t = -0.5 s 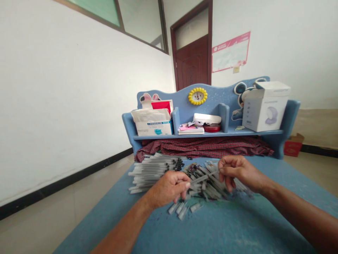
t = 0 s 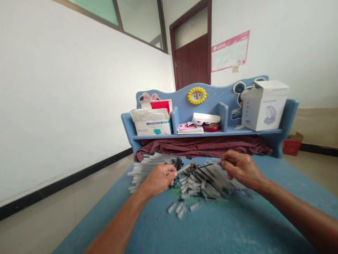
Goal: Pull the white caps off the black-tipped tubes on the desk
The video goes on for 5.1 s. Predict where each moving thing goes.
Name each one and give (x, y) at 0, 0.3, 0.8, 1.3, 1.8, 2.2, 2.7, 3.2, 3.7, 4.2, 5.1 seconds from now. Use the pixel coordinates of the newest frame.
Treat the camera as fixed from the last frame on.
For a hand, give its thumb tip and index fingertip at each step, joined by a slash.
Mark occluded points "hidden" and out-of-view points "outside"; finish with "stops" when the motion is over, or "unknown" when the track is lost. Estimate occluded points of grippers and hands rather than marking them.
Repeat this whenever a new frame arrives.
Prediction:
translucent pen tube: (181, 171) (184, 173) (186, 177) (190, 180) (201, 187) (200, 176) (208, 185) hidden hidden hidden hidden
left hand: (178, 174)/(176, 179) (179, 177)/(178, 184) (182, 181)/(181, 187) (185, 185)/(186, 190) (194, 191)/(195, 196) (190, 184)/(190, 190) (197, 192)/(190, 198) (151, 193)/(144, 208) (198, 204)/(197, 198) (167, 191)/(165, 195) (152, 191)/(155, 193)
right hand: (224, 164)/(224, 166) (218, 184)/(220, 190) (210, 176)/(206, 175) (210, 173)/(210, 177) (206, 190)/(212, 195) (212, 176)/(219, 183) (219, 188)/(227, 195) unknown

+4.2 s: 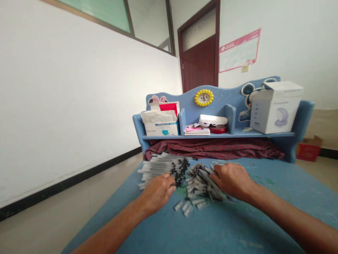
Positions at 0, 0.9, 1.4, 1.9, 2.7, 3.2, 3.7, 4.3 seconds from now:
translucent pen tube: hidden hidden (147, 181) (168, 180) (207, 177) stops
left hand: (174, 188)/(173, 192) (160, 188)/(163, 190) (166, 188)/(167, 190) (189, 189)/(190, 192) (199, 180)/(197, 180) (199, 180)/(200, 183) (199, 181)/(199, 186) (199, 180)/(198, 186)
right hand: (213, 173)/(219, 177) (224, 174)/(227, 181) (222, 175)/(225, 182) (215, 182)/(223, 193) (219, 175)/(227, 185) (219, 174)/(229, 186) (219, 173)/(228, 185) (219, 173)/(222, 177)

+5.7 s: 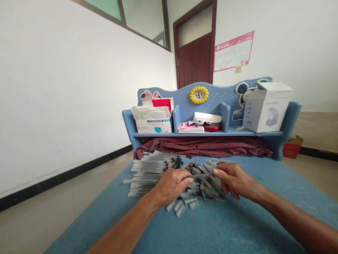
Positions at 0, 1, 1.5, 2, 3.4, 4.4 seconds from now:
translucent pen tube: (201, 176) (201, 175) (195, 172) (199, 176) (183, 166) (190, 171)
black-tipped pen refill: hidden hidden (213, 167) (214, 171) (206, 172) hidden
left hand: (192, 180)/(191, 185) (192, 180)/(191, 186) (188, 177)/(188, 183) (190, 180)/(190, 185) (177, 170)/(175, 176) (182, 175)/(181, 181)
right hand: (212, 173)/(215, 179) (215, 172)/(218, 170) (218, 170)/(221, 166) (215, 173)/(218, 169) (220, 173)/(215, 174) (213, 169)/(210, 168)

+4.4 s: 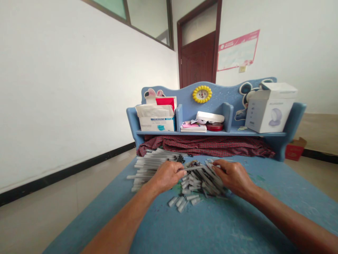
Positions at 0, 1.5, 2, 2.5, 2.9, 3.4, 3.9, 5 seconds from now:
translucent pen tube: (192, 169) (219, 206) hidden hidden hidden hidden hidden hidden
translucent pen tube: hidden hidden hidden hidden hidden (141, 178) (141, 179) (205, 168)
left hand: (184, 173)/(183, 178) (204, 216)/(191, 222) (185, 186)/(180, 192) (186, 189)/(182, 191) (157, 188)/(158, 189) (151, 192)/(152, 197) (153, 191)/(153, 197) (195, 173)/(198, 173)
right hand: (214, 167)/(211, 166) (239, 218)/(252, 223) (220, 172)/(221, 173) (212, 170)/(216, 171) (214, 166)/(218, 172) (215, 168)/(218, 176) (214, 170)/(217, 177) (212, 160)/(215, 175)

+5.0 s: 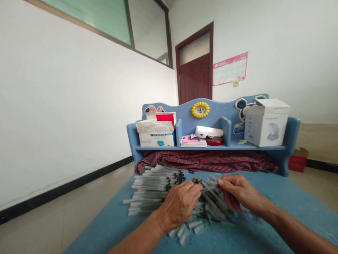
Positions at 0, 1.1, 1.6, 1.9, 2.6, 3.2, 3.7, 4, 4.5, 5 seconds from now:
translucent pen tube: (209, 188) (206, 195) (205, 195) (205, 195) (205, 195) (206, 195) (206, 198) (188, 183) (187, 185) (192, 191)
black-tipped pen refill: hidden hidden hidden hidden hidden hidden hidden (217, 178) (208, 190) hidden
left hand: (199, 194)/(202, 194) (197, 200)/(199, 202) (196, 201)/(198, 203) (196, 201)/(198, 203) (196, 200)/(197, 203) (197, 201)/(199, 206) (197, 201)/(197, 208) (182, 187)/(179, 195) (181, 188)/(178, 196) (186, 193)/(181, 202)
right hand: (216, 180)/(221, 196) (214, 187)/(223, 202) (212, 192)/(214, 195) (212, 193)/(214, 194) (212, 191)/(216, 199) (215, 194)/(217, 191) (217, 191)/(219, 187) (229, 174)/(232, 171) (219, 195)/(212, 195) (214, 189)/(212, 186)

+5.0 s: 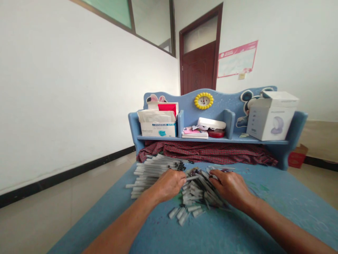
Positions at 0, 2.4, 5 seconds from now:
left hand: (185, 180)/(180, 189) (197, 194)/(192, 196) (168, 246)/(173, 227)
right hand: (213, 178)/(211, 175) (229, 178)/(230, 183) (229, 171)/(229, 178)

